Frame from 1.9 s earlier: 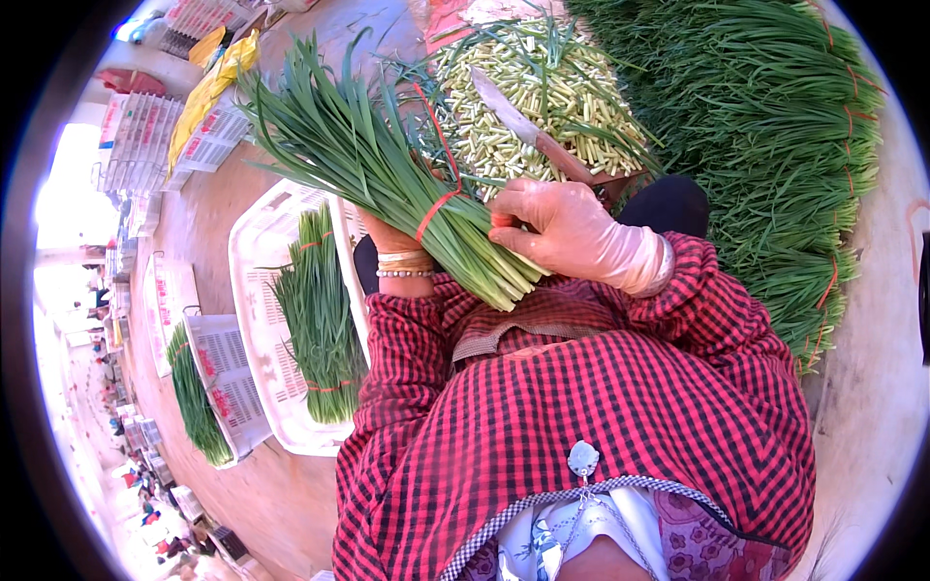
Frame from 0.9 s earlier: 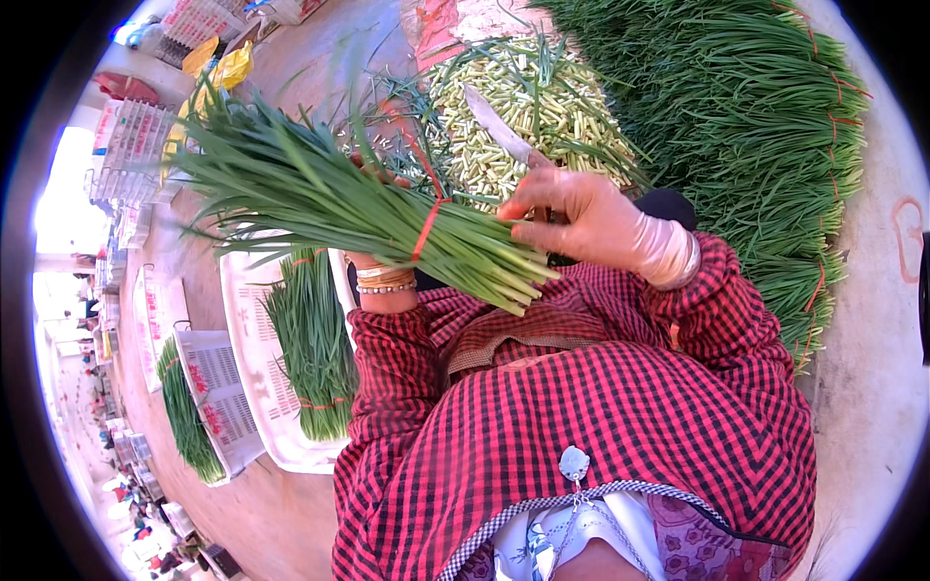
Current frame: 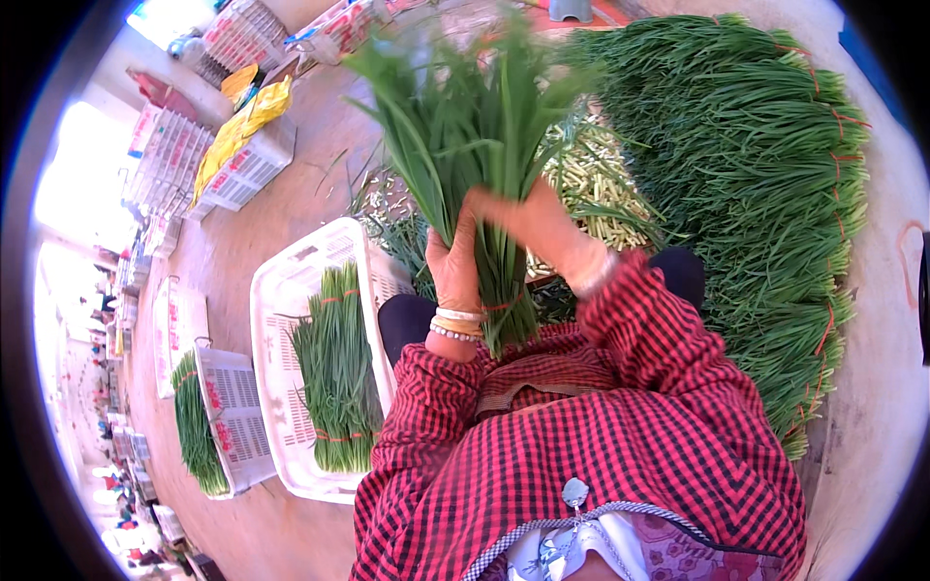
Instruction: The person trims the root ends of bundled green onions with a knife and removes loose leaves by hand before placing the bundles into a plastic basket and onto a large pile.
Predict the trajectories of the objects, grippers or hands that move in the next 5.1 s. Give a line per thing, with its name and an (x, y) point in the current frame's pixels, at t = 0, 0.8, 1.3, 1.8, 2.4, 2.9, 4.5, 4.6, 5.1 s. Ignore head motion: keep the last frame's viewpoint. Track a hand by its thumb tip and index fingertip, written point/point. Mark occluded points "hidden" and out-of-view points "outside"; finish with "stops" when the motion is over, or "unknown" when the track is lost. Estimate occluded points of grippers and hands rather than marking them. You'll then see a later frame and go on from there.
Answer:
green onion bundle tied with red string: (482, 196) (481, 202) (511, 216) (538, 212) (510, 220) (571, 195) (429, 186) (455, 190) (549, 225)
left hand: (450, 214)/(448, 201) (435, 199)/(446, 188) (482, 218)/(484, 202) (515, 229)/(503, 216) (474, 214)/(475, 205) (526, 219)/(521, 210) (376, 189)/(399, 156) (403, 194)/(432, 162) (339, 265)/(361, 248)
right hand: (488, 204)/(499, 165) (547, 246)/(540, 232) (548, 136)/(547, 129) (620, 69)/(631, 46) (683, 94)/(670, 96) (561, 233)/(556, 214) (568, 254)/(561, 226) (529, 257)/(517, 205) (655, 151)/(629, 134)

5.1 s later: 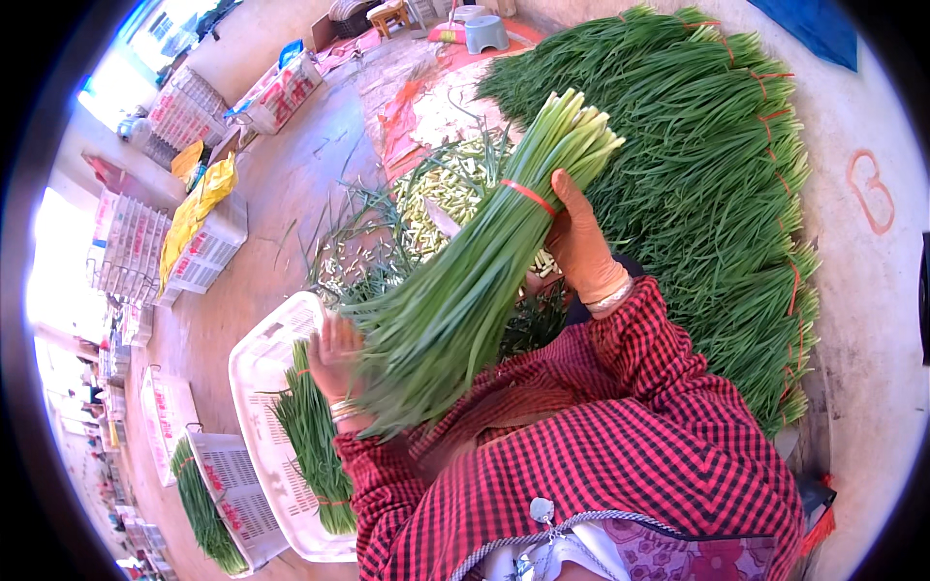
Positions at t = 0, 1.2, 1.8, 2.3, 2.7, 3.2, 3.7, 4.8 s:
green onion bundle tied with red string: (477, 269) (222, 448) (280, 423) (304, 417) (307, 407) hidden hidden hidden
left hand: (304, 337)/(321, 318) (247, 443)/(209, 445) (301, 422)/(286, 427) (320, 416)/(310, 418) (323, 415)/(312, 413) (308, 361)/(287, 352) (387, 318)/(368, 298) (423, 264)/(420, 256)
right hand: (560, 174)/(537, 163) (504, 306)/(498, 296) (494, 314)/(498, 302) (495, 319)/(500, 312) (481, 303)/(491, 298) (732, 385)/(735, 391) (724, 450)/(722, 454) (773, 419)/(775, 419)

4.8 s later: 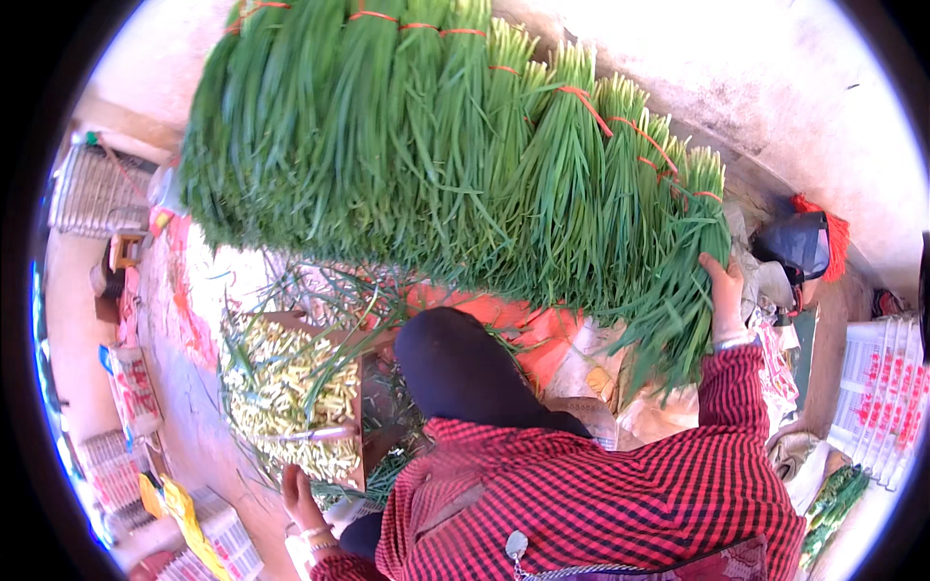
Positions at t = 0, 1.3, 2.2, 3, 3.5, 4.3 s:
green onion bundle tied with red string: (689, 269) (303, 508) (321, 483) (327, 482) (314, 498) (319, 481)
knife with wooden handle: (320, 434) (271, 433) (278, 464) (285, 456) (278, 452) (279, 559)
left hand: (299, 475)/(292, 467) (295, 501)/(254, 496) (320, 446)/(294, 451) (322, 448)/(300, 452) (308, 470)/(277, 470) (315, 505)/(320, 470)
right hand: (705, 256)/(707, 247) (321, 430)/(320, 416) (331, 441)/(332, 422) (334, 434)/(333, 411) (314, 430)/(318, 410) (329, 527)/(328, 491)

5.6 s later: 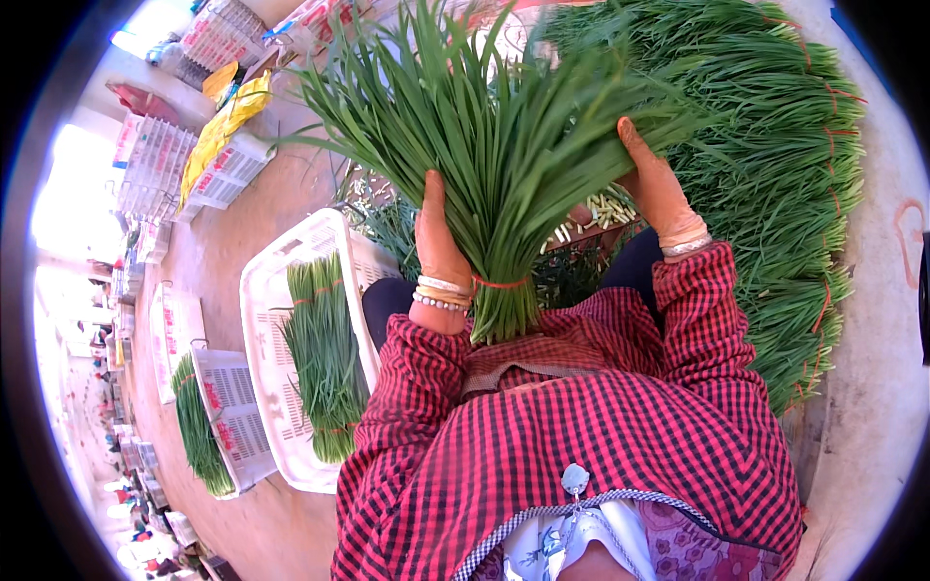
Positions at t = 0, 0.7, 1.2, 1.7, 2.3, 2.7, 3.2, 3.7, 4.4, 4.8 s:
green onion bundle tied with red string: (497, 211) (501, 182) (513, 196) (523, 193) (513, 194) (515, 194) (511, 191) (436, 207) (392, 214) (414, 206)
left hand: (429, 176)/(454, 163) (437, 161)/(464, 150) (457, 167)/(487, 161) (473, 166)/(497, 160) (454, 174)/(481, 163) (452, 175)/(481, 164) (454, 173)/(478, 165) (372, 192)/(396, 169) (327, 210)/(350, 186) (348, 201)/(369, 178)
right hand: (625, 123)/(605, 126) (517, 277)/(533, 210) (543, 69)/(521, 37) (541, 72)/(544, 64) (591, 52)/(584, 58) (596, 64)/(598, 82) (559, 96)/(570, 116) (626, 105)/(611, 122) (745, 125)/(723, 123) (562, 225)/(543, 210)

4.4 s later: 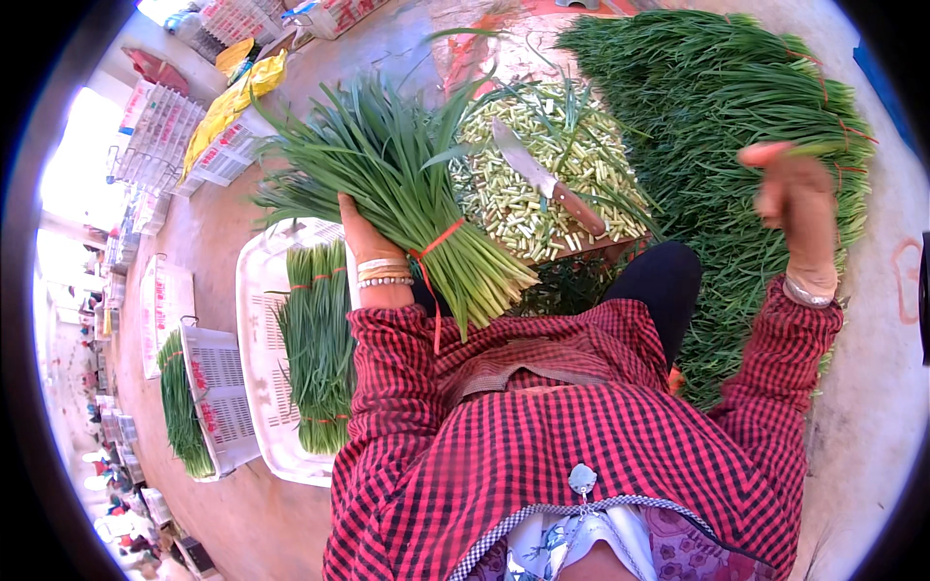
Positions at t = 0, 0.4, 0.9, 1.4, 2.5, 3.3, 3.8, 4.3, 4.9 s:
green onion bundle tied with red string: (407, 203) (432, 198) (470, 202) (429, 203) (524, 174) (522, 182) (501, 179) (549, 149) (582, 204)
left hand: (341, 192)/(366, 171) (365, 185)/(388, 165) (400, 173)/(422, 161) (364, 180)/(388, 168) (477, 150)/(482, 141) (438, 158)/(470, 156) (412, 156)/(448, 141) (496, 177)/(532, 156) (602, 172)/(546, 84)
right hand: (771, 157)/(749, 152) (592, 233)/(573, 216) (519, 171)/(529, 197) (682, 120)/(666, 125) (604, 146)/(604, 129) (610, 163)/(606, 152) (605, 214)/(589, 186) (590, 183)/(582, 153) (585, 197)/(595, 167)

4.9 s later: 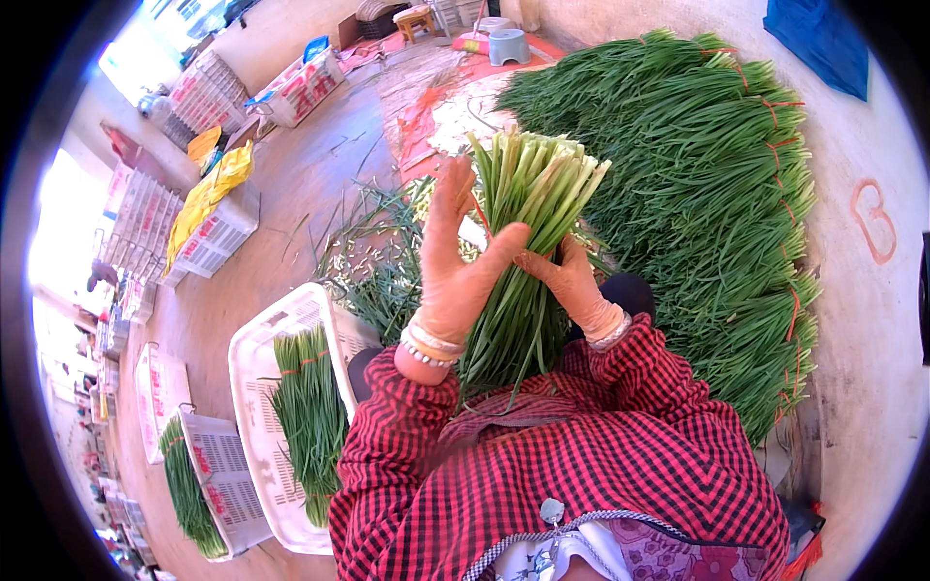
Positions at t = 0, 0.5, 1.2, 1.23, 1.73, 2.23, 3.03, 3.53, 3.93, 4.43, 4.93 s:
green onion bundle tied with red string: (520, 261) (486, 283) (483, 271) (478, 276) (447, 297) (359, 285) (432, 322) (452, 328) (447, 329) (445, 329) (452, 325)
left hand: (519, 232)/(461, 167) (498, 264)/(473, 222) (505, 275)/(437, 240) (504, 272)/(443, 241) (425, 278)/(432, 246) (389, 281)/(350, 216) (473, 311)/(432, 259) (464, 281)/(455, 268) (460, 272)/(451, 267) (469, 266)/(459, 261) (485, 261)/(480, 256)
right hand: (520, 255)/(528, 226) (486, 306)/(506, 232) (483, 304)/(502, 237) (481, 310)/(496, 241) (491, 296)/(489, 260) (512, 291)/(518, 259) (530, 210)/(516, 217) (513, 231)/(486, 242) (512, 226)/(482, 243) (510, 230)/(479, 246) (498, 229)/(475, 249)

